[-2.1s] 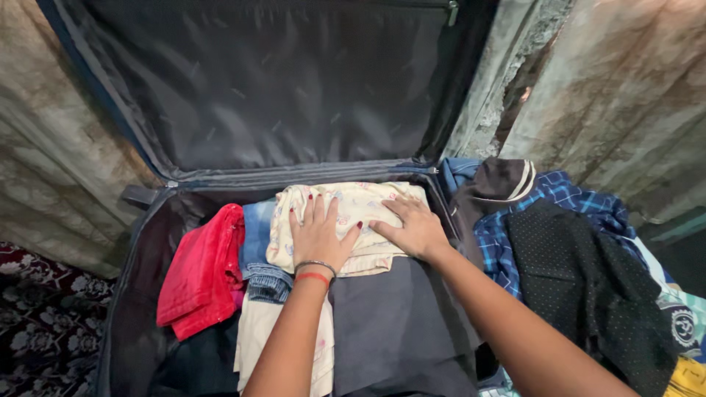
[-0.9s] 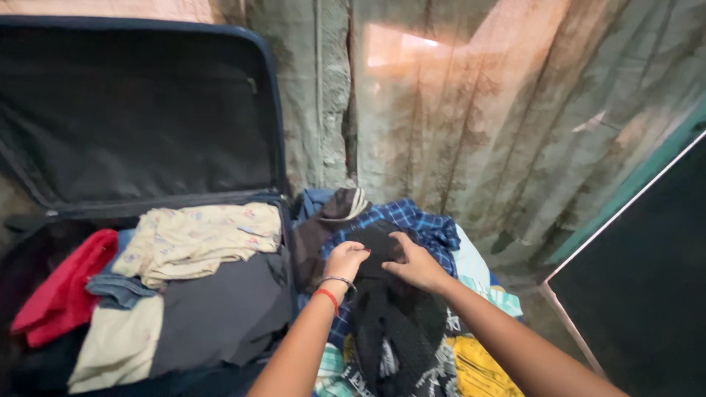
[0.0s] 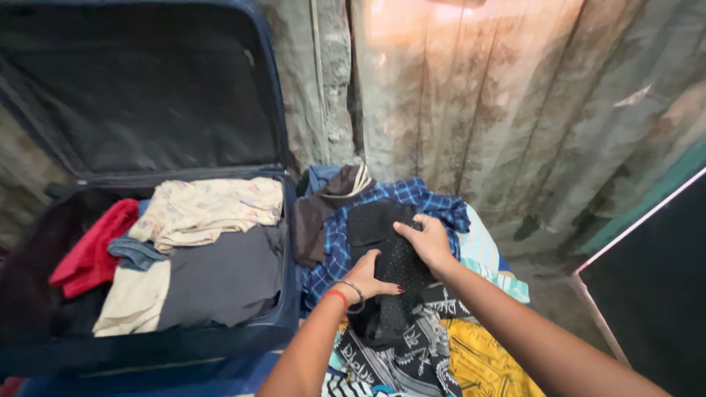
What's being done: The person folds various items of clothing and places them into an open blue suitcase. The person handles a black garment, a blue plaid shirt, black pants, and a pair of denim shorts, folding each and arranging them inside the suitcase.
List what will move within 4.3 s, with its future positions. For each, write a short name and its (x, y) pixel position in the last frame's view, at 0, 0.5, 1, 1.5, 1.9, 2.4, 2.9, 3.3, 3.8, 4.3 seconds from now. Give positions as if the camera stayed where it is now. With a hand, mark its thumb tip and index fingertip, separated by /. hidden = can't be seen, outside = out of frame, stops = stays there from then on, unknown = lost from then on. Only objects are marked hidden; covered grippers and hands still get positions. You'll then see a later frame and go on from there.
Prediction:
black dotted vest: (392, 265) (390, 228) (342, 230) (338, 230) (333, 217) (329, 203) (352, 213) (364, 200) (355, 192) (341, 189)
left hand: (400, 291)/(377, 250) (350, 173)/(356, 176) (311, 130)/(318, 141) (329, 128)/(333, 135) (321, 119)/(314, 116) (254, 113)/(255, 102) (249, 112)/(271, 119) (327, 111)/(306, 97) (318, 119)/(302, 92) (266, 111)/(262, 88)
right hand: (398, 226)/(399, 230) (393, 151)/(417, 139) (340, 189)/(352, 156) (357, 163)/(356, 159) (352, 167)/(359, 136) (411, 124)/(411, 122) (412, 94)/(417, 97) (370, 94)/(380, 102) (358, 112)/(376, 80) (365, 197)/(353, 182)

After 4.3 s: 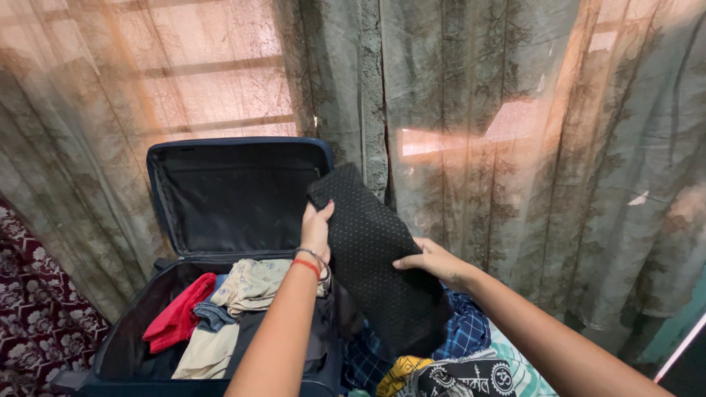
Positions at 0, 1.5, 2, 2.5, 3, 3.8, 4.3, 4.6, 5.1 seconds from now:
black dotted vest: (379, 259) (221, 279) (239, 316) (236, 321) (241, 316) (235, 331) stops
blue plaid shirt: (452, 336) (452, 336) (452, 336) (452, 336) (452, 336) (452, 336) (452, 336) (452, 336) (418, 321)
left hand: (333, 201)/(331, 187) (219, 246)/(231, 247) (246, 301)/(243, 294) (268, 339)/(255, 293) (272, 349)/(263, 298) (270, 343)/(261, 299) (305, 298)/(306, 294) (378, 314)/(373, 305) (391, 331)/(372, 314)
right hand: (397, 265)/(389, 254) (248, 278)/(269, 238) (252, 320)/(275, 282) (265, 325)/(277, 291) (261, 326)/(268, 299) (264, 330)/(266, 306) (347, 321)/(351, 299) (404, 326)/(407, 310) (437, 333)/(462, 322)

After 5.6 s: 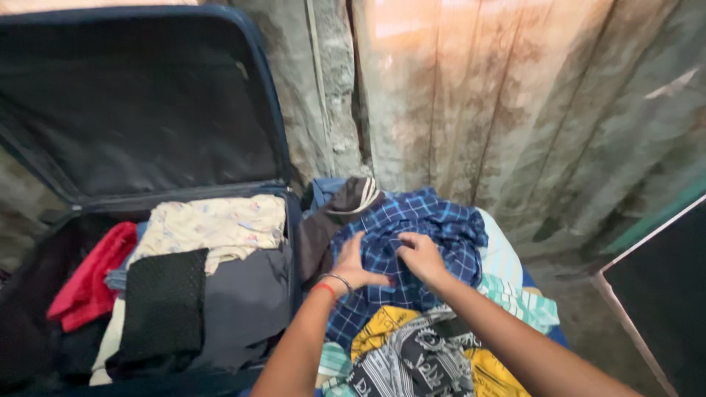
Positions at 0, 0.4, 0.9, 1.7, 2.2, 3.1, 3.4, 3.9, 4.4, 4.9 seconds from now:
blue plaid shirt: (397, 248) (373, 272) (340, 251) (351, 263) (340, 232) (331, 252) (341, 248) (356, 275) (345, 268) (342, 289)
left hand: (388, 284)/(360, 232) (336, 210)/(340, 202) (254, 173)/(269, 156) (353, 174)/(356, 173) (296, 144)/(298, 156) (280, 149)/(302, 151) (278, 198)/(265, 203) (355, 205)/(360, 189) (313, 159)/(317, 167) (345, 163)/(352, 171)
right hand: (400, 250)/(398, 239) (347, 233)/(339, 213) (408, 236)/(392, 217) (342, 165)/(350, 111) (411, 187)/(399, 179) (377, 213)/(371, 209) (404, 144)/(394, 152) (344, 159)/(339, 167) (364, 165)/(373, 185) (376, 162)/(350, 212)

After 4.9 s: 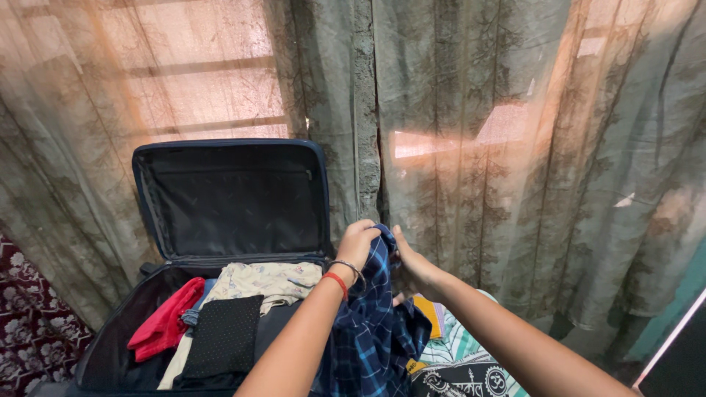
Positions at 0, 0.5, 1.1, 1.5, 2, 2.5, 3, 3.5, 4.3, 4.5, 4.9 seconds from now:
blue plaid shirt: (370, 320) (380, 315) (378, 308) (385, 306) (382, 309) (365, 305) (376, 301) (358, 313) (356, 282) (371, 274) (371, 300)
left hand: (378, 230)/(382, 237) (392, 238)/(395, 249) (370, 258)/(379, 231) (373, 267)/(383, 251) (350, 222)/(349, 229) (334, 221)/(328, 230) (346, 255)/(349, 251) (315, 218)/(320, 214) (276, 203)/(268, 199) (263, 201)/(262, 198) (301, 208)/(301, 200)
right hand: (399, 228)/(379, 266) (402, 242)/(399, 242) (397, 243)/(390, 237) (395, 230)/(387, 226) (376, 228)/(380, 224) (385, 273)/(372, 260) (387, 214)/(384, 205) (345, 251)/(366, 225) (394, 258)/(384, 254) (407, 221)/(396, 219) (406, 244)/(406, 240)

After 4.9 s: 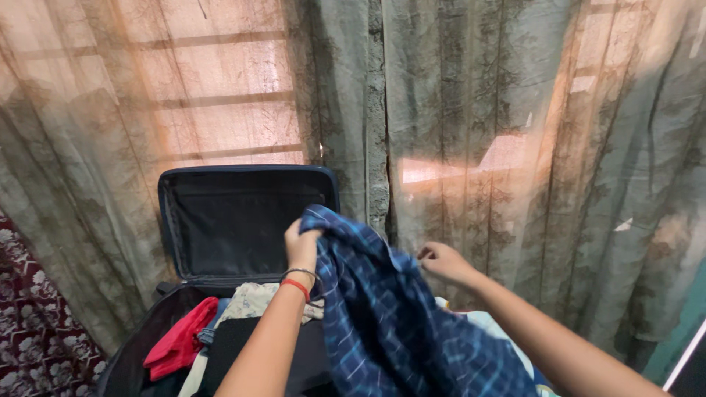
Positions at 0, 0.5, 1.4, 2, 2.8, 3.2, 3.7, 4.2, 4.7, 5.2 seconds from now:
blue plaid shirt: (386, 314) (381, 321) (414, 327) (425, 313) (413, 309) (424, 321) (398, 320) (399, 330) (394, 330) (387, 343)
left hand: (321, 226)/(321, 219) (363, 261)/(364, 239) (364, 276)/(361, 266) (396, 261)/(370, 237) (340, 255)/(341, 251) (381, 293)/(366, 297) (318, 234)/(322, 235) (339, 255)/(338, 259) (312, 239)/(316, 251) (372, 245)/(378, 255)
right hand: (417, 261)/(417, 258) (394, 267)/(387, 270) (450, 253)/(446, 249) (418, 230)/(413, 232) (449, 236)/(440, 227) (439, 235)/(431, 228) (436, 278)/(439, 283) (433, 256)/(434, 262) (449, 255)/(446, 265) (377, 254)/(375, 250)

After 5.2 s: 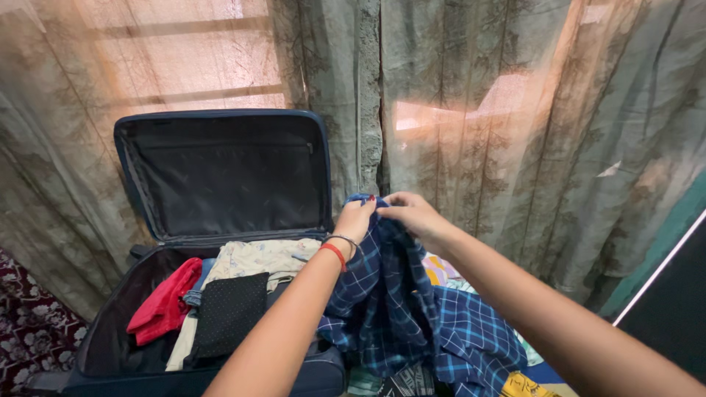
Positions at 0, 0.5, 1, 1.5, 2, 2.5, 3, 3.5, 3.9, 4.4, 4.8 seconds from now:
blue plaid shirt: (395, 300) (393, 297) (395, 301) (399, 310) (402, 316) (407, 321) (404, 298) (423, 277) (395, 292) (423, 285) (392, 300)
left hand: (374, 200)/(380, 209) (346, 199)/(349, 208) (348, 201)/(352, 206) (369, 212)/(370, 217) (360, 200)/(367, 211) (352, 208)/(357, 210) (350, 189)/(359, 193) (347, 228)/(351, 221) (322, 192)/(330, 179) (369, 263)/(363, 258) (317, 188)/(323, 188)
right hand: (382, 209)/(379, 205) (375, 261)/(382, 239) (378, 241)/(378, 241) (385, 242)/(389, 238) (371, 229)/(364, 221) (384, 262)/(383, 290) (390, 260)/(386, 245) (413, 182)/(411, 175) (410, 264)/(396, 245) (420, 175)/(412, 176) (403, 275)/(391, 267)

